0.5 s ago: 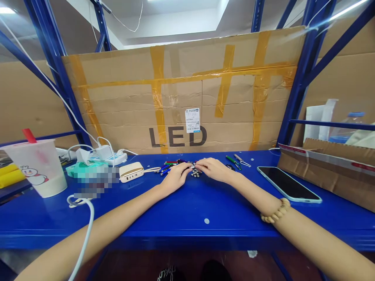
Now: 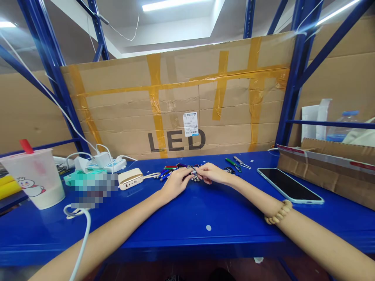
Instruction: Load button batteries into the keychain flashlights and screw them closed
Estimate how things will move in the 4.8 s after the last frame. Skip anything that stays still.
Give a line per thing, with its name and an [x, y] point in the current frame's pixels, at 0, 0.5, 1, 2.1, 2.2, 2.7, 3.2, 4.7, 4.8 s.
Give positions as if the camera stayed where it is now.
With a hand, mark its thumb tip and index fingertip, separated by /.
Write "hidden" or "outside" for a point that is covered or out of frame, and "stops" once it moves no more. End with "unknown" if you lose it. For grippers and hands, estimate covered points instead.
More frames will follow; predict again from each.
dark keychain flashlight: [195, 169] [195, 168] [222, 153] [232, 151] [235, 153] hidden hidden hidden hidden
dark red flashlight body: hidden [187, 174] [184, 172] [181, 179] [184, 179] [188, 185] [189, 185] [183, 174] [183, 175]
red flashlight cap with carabiner: hidden hidden hidden hidden hidden [226, 166] [223, 156] [199, 172] [199, 176]
left hand: [193, 175]/[198, 175] [192, 173]/[194, 172] [189, 170]/[188, 171] [188, 175]/[183, 184] [190, 178]/[184, 188] [196, 182]/[187, 191] [197, 183]/[188, 190] [189, 171]/[189, 172] [187, 173]/[189, 172]
right hand: [192, 169]/[201, 179] [193, 164]/[198, 179] [218, 151]/[218, 159] [234, 152]/[228, 151] [233, 156]/[230, 155] [225, 171]/[225, 168] [217, 158]/[217, 159] [192, 167]/[189, 171] [191, 170]/[191, 177]

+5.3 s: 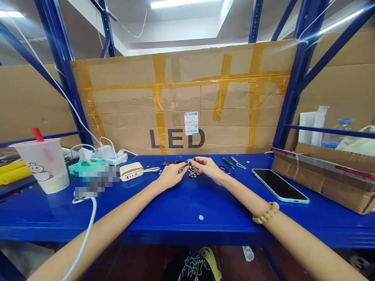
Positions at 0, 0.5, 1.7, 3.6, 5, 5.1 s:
left hand: [188, 167]/[187, 172] [188, 160]/[186, 169] [189, 161]/[186, 172] [184, 162]/[177, 172] [188, 161]/[182, 171] [188, 161]/[182, 171]
right hand: [190, 161]/[187, 163] [195, 154]/[191, 157] [189, 166]/[187, 167] [193, 163]/[195, 171] [189, 169]/[193, 175] [190, 168]/[193, 175]

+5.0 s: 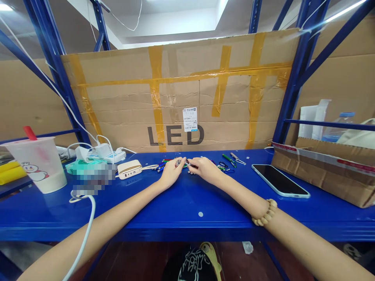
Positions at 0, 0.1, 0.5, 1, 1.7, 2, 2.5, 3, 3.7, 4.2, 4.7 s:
dark red flashlight body: [178, 163] [178, 163] [177, 163] [181, 167] [182, 167] [180, 167] [183, 161] [231, 151] [229, 154] hidden hidden
red flashlight cap with carabiner: [193, 165] [193, 165] [197, 161] [191, 167] [191, 168] [188, 168] [196, 161] [239, 152] [235, 154] hidden hidden
dark flashlight cap with carabiner: hidden hidden hidden hidden hidden hidden hidden hidden hidden [220, 155] [202, 166]
left hand: [186, 158]/[181, 168] [187, 158]/[181, 168] [182, 159]/[178, 171] [180, 168]/[182, 174] [179, 170]/[179, 174] [179, 168]/[179, 173] [181, 166]/[182, 161] [180, 167]/[181, 167] [171, 163]/[173, 163] [169, 161]/[169, 160] [184, 157]/[183, 157]
right hand: [188, 166]/[192, 172] [189, 165]/[193, 171] [192, 159]/[194, 165] [188, 167]/[190, 171] [190, 170]/[192, 177] [188, 172]/[189, 176] [191, 161]/[189, 160] [233, 150]/[233, 150] [232, 155]/[227, 152] [214, 156]/[213, 155] [196, 167]/[197, 163]

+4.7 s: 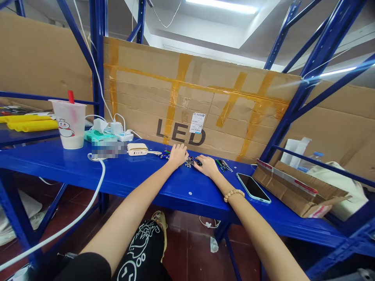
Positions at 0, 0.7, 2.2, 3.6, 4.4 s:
left hand: [186, 152]/[185, 151] [190, 158]/[186, 157] [190, 162]/[189, 157] [186, 159]/[185, 156] [182, 159]/[180, 156]

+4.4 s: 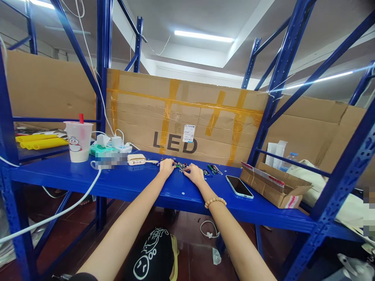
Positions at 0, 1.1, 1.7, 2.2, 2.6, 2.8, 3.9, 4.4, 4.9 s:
left hand: [176, 165]/[175, 163] [179, 160]/[179, 157] [182, 166]/[181, 165] [184, 168]/[183, 166] [184, 168]/[183, 166] [184, 168]/[183, 166] [177, 165]/[178, 164] [175, 166]/[174, 162] [181, 168]/[180, 165]

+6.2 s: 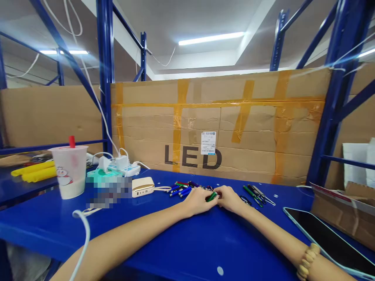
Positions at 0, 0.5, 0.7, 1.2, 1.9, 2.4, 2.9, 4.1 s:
green flashlight body: [212, 197] [205, 189] [202, 187] [202, 189] [201, 190] [200, 191] [195, 186] [197, 187]
left hand: [215, 198]/[208, 207] [214, 188]/[208, 199] [210, 185]/[208, 192] [204, 190]/[209, 191] [201, 192]/[209, 193] [199, 197]/[207, 195] [198, 187]/[204, 188] [201, 189]/[206, 192]
right hand: [216, 199]/[213, 202] [213, 188]/[209, 187] [213, 182]/[210, 183] [209, 186]/[206, 186] [207, 190]/[207, 189] [208, 198]/[202, 196] [213, 196]/[207, 192] [210, 204]/[204, 201]

